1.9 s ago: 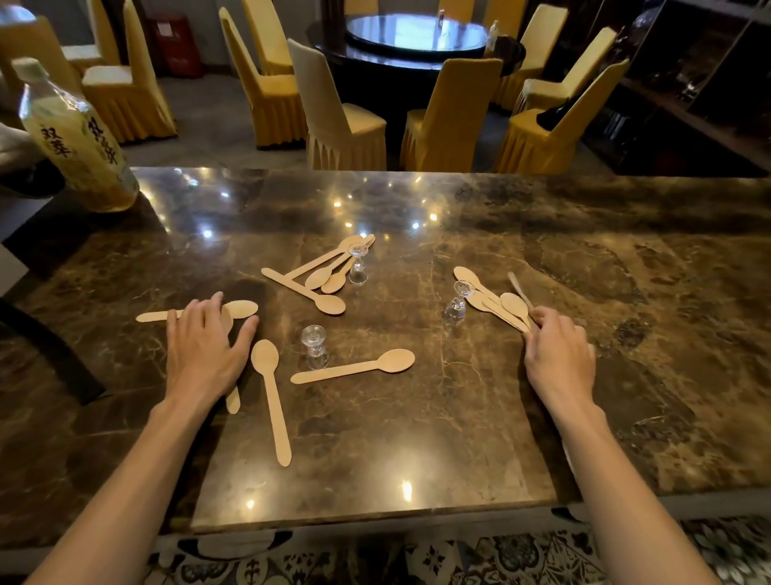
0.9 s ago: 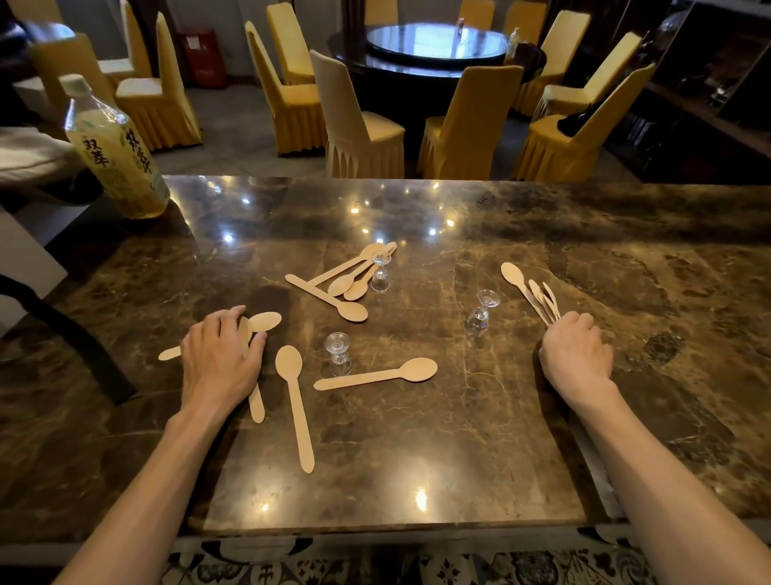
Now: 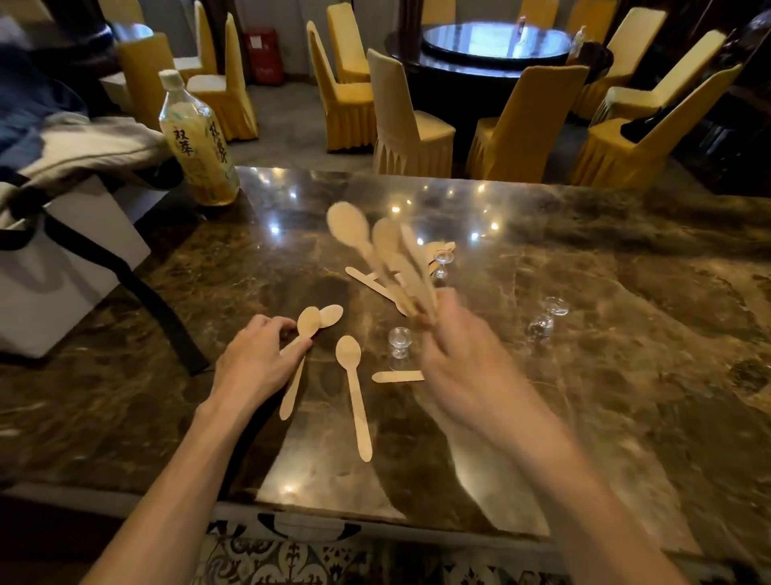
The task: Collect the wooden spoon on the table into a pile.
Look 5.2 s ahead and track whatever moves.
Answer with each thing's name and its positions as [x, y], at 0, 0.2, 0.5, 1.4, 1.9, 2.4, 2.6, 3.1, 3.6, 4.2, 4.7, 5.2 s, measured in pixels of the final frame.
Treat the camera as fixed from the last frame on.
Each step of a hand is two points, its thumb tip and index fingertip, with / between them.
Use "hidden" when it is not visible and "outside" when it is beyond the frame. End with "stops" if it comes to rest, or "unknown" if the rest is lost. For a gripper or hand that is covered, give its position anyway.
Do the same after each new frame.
bunch of wooden spoons: [400, 268] [325, 318] [314, 325] [315, 327] hidden hidden hidden hidden hidden hidden hidden hidden
wooden spoon: [298, 362] [291, 375] [293, 379] hidden hidden hidden hidden hidden hidden hidden hidden hidden
wooden spoon: [412, 376] [412, 376] [412, 376] [412, 376] [436, 375] [455, 387] [456, 376] [427, 310] [320, 301] hidden hidden hidden
bunch of wooden spoons: [431, 258] [431, 258] [431, 258] [431, 258] [420, 260] [419, 260] [419, 255] [354, 185] [295, 292] [308, 335] hidden hidden
wooden spoon: [378, 288] [378, 288] [378, 288] [378, 288] [378, 288] [378, 288] [378, 288] [378, 288] [378, 291] [378, 294] [337, 271] [311, 314]
left hand: [309, 333]/[291, 320] [305, 340]/[292, 324] [284, 327]/[282, 321] [314, 315]/[302, 287] [432, 272]/[406, 259] [423, 266]/[415, 263] [415, 261]/[406, 260] [349, 181]/[361, 187] [301, 286]/[323, 289] [307, 337]/[298, 316] [284, 326]/[261, 301] [352, 383]/[285, 321]
right hand: [410, 327]/[403, 320] [331, 358]/[344, 336] [315, 353]/[346, 312] [359, 392]/[354, 363] [454, 367]/[448, 352] [472, 383]/[473, 380] [477, 379]/[478, 375] [440, 281]/[442, 256] [326, 267]/[324, 250] [385, 295]/[381, 286] [361, 265]/[351, 265] [308, 322]/[291, 299]

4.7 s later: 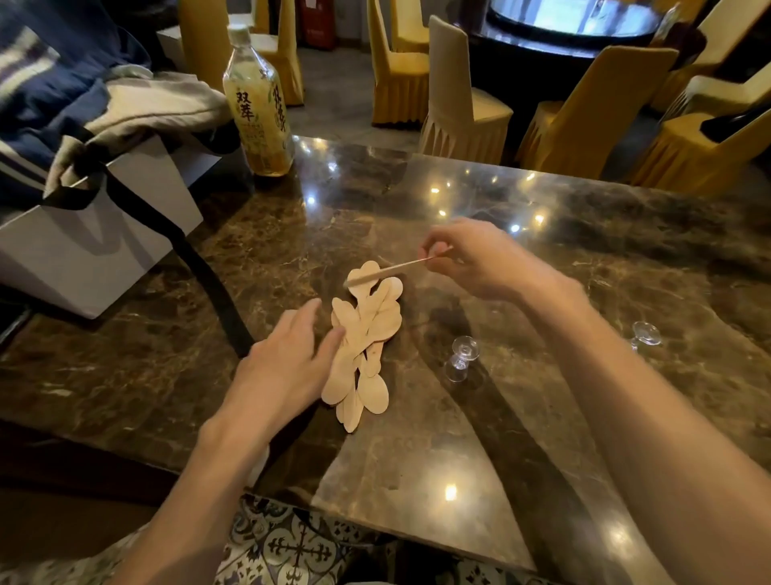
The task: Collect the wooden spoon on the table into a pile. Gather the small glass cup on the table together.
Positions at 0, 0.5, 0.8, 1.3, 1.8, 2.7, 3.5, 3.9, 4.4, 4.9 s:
wooden spoon: [404, 267] [368, 309] hidden hidden hidden hidden hidden hidden hidden hidden
small stemmed glass cup: [463, 353] [463, 353] [463, 353] [463, 353] [463, 353] [647, 393] stops
small stemmed glass cup: [518, 267] [518, 267] [518, 267] [518, 267] [518, 267] [518, 270] [612, 373] [613, 381] [618, 379] [619, 379]
small stemmed glass cup: [642, 337] [642, 337] [642, 337] [642, 337] [642, 337] [642, 337] [634, 342] [657, 358] [638, 364] [641, 366]
left hand: [341, 320]/[316, 289] [410, 393]/[342, 315] [404, 381]/[338, 316] [403, 391]/[329, 312] [424, 351]/[403, 298] [529, 288]/[505, 264] [612, 386]/[609, 373] [616, 393]/[614, 376] [622, 393]/[617, 360] [581, 376]/[580, 350]
right hand: [428, 262]/[418, 260] [364, 317]/[347, 289] [343, 281]/[364, 248] [346, 296]/[365, 253] [464, 391]/[475, 345] [620, 402]/[635, 394] [615, 360]/[619, 343] [640, 379]/[636, 353] [637, 383]/[629, 356] [680, 379]/[678, 353]

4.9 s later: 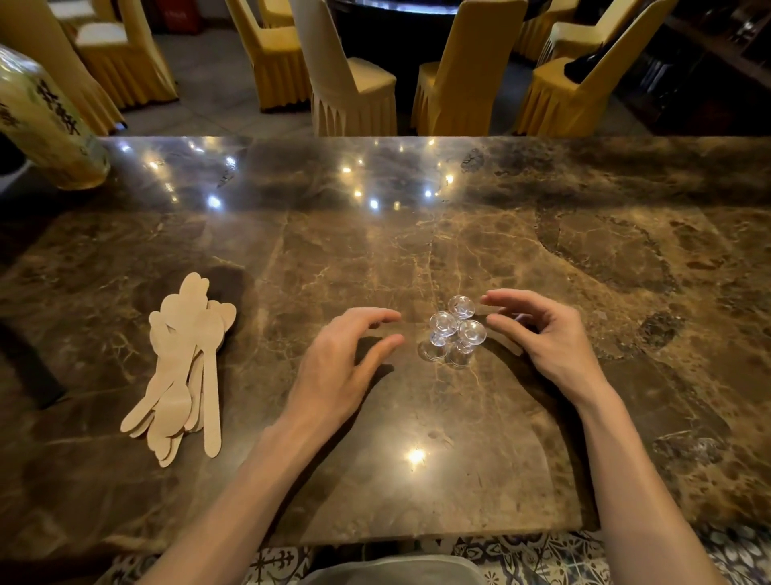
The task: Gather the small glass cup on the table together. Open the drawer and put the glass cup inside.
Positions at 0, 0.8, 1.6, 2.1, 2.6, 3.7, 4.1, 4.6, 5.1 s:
white drawer with black handle: hidden [212, 547] [212, 547] [212, 547] [208, 565] outside outside stops
left hand: [392, 338]/[393, 312] [216, 443]/[206, 398] [338, 464]/[323, 401] [195, 416]/[177, 368] [209, 427]/[192, 365] [207, 427]/[191, 366] [208, 426]/[191, 365] [202, 422]/[169, 359] [214, 420]/[174, 358]
right hand: [488, 317]/[484, 293] [431, 480]/[428, 465] [544, 573]/[534, 580] [255, 573]/[246, 575] outside outside outside [419, 449]/[466, 399] [418, 347]/[468, 305]

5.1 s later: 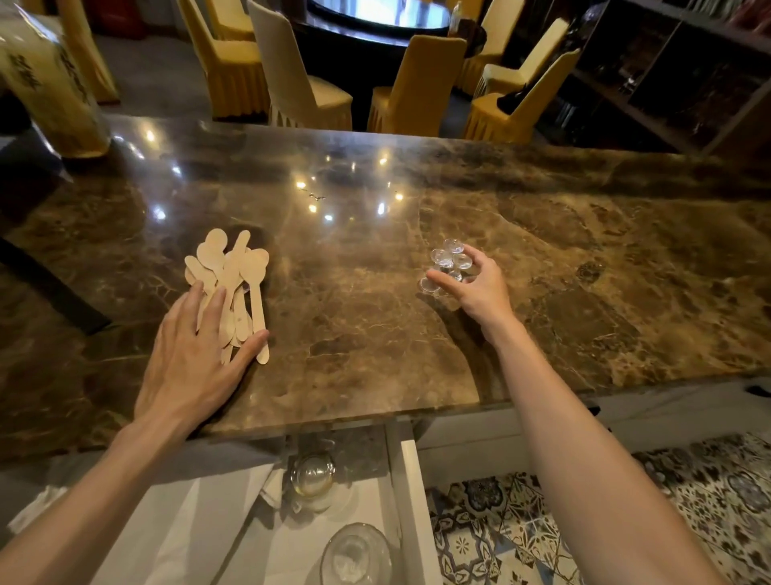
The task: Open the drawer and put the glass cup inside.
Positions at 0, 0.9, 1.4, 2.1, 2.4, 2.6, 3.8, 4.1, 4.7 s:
small stemmed glass cup: [460, 265] [451, 266] [451, 270] [441, 263] [432, 250] [412, 297] [371, 439] [368, 458] hidden
small stemmed glass cup: [440, 264] [431, 261] [424, 261] [414, 257] [399, 243] [367, 282] [354, 437] [352, 456] [354, 467]
small stemmed glass cup: [454, 250] [449, 249] [445, 254] [433, 251] [423, 236] [401, 281] hidden hidden hidden
white drawer with black handle: [265, 537] [265, 537] [265, 537] [265, 537] [265, 537] [265, 537] outside outside outside
left hand: [265, 330]/[218, 287] [262, 331]/[217, 283] [262, 332]/[216, 282] [262, 332]/[216, 284] [262, 331]/[216, 284] [263, 331]/[215, 283] outside outside [165, 337]/[148, 308]
right hand: [424, 274]/[457, 248] [420, 258]/[435, 251] [420, 261]/[426, 253] [410, 252]/[414, 247] [395, 239]/[396, 229] [362, 286]/[359, 273] [354, 448]/[355, 453] [344, 464]/[348, 459] [343, 478]/[353, 475]

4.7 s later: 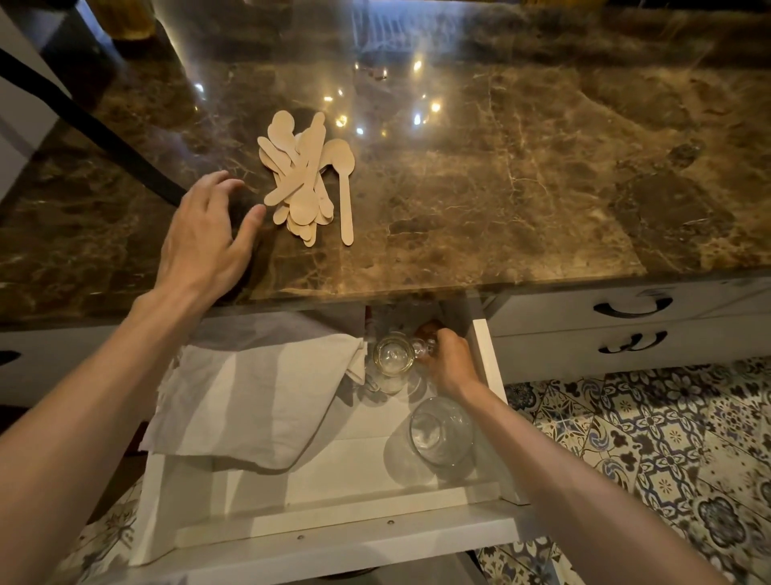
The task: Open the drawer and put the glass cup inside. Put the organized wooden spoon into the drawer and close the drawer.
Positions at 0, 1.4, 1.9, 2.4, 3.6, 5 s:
pile of wooden spoons: [302, 177] [302, 177] [302, 177] [309, 179] [277, 163] [327, 186]
small stemmed glass cup: [422, 347] hidden [423, 379] stops
left hand: [259, 209]/[237, 184] [259, 206]/[234, 186] [258, 207]/[237, 188] [254, 182]/[259, 173] [228, 196]/[234, 186] [354, 113]/[357, 85]
right hand: [414, 354]/[423, 353] [414, 392]/[422, 360] [424, 360]/[431, 334] [311, 161]/[335, 195] [284, 184]/[296, 170] [295, 160]/[301, 150]

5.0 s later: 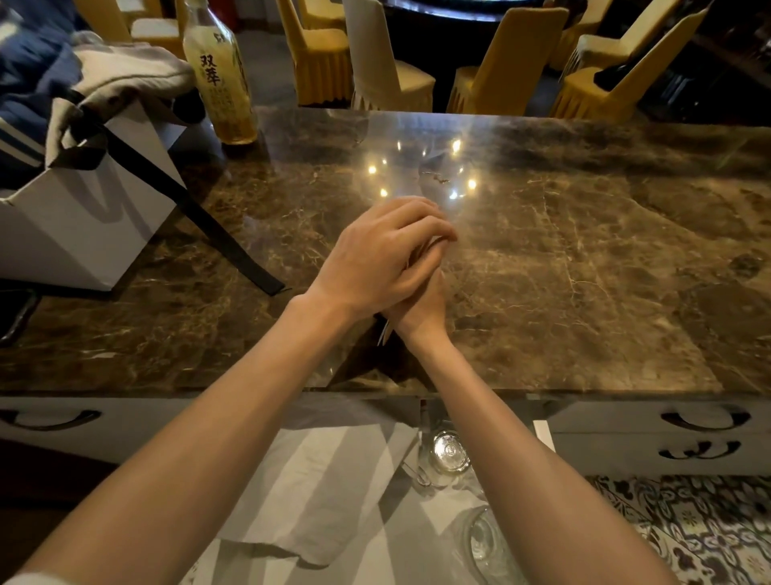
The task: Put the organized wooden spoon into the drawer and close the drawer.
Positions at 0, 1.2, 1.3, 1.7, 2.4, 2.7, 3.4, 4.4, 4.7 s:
pile of wooden spoons: [401, 283] [393, 255] [411, 274] [334, 495] [290, 580] [286, 583] outside outside outside
left hand: [449, 241]/[450, 216] [350, 204]/[349, 180] [324, 241]/[323, 223] [317, 313]/[307, 282] [316, 316]/[305, 283] [317, 316]/[306, 283] [317, 314]/[306, 283] [319, 318]/[307, 284] [303, 312]/[277, 280]
right hand: [379, 264]/[386, 256] [372, 292]/[376, 278] [377, 299]/[378, 290] [330, 547]/[333, 531] [328, 584]/[311, 549] outside/[291, 556] outside/[311, 571] [505, 492]/[476, 504] outside

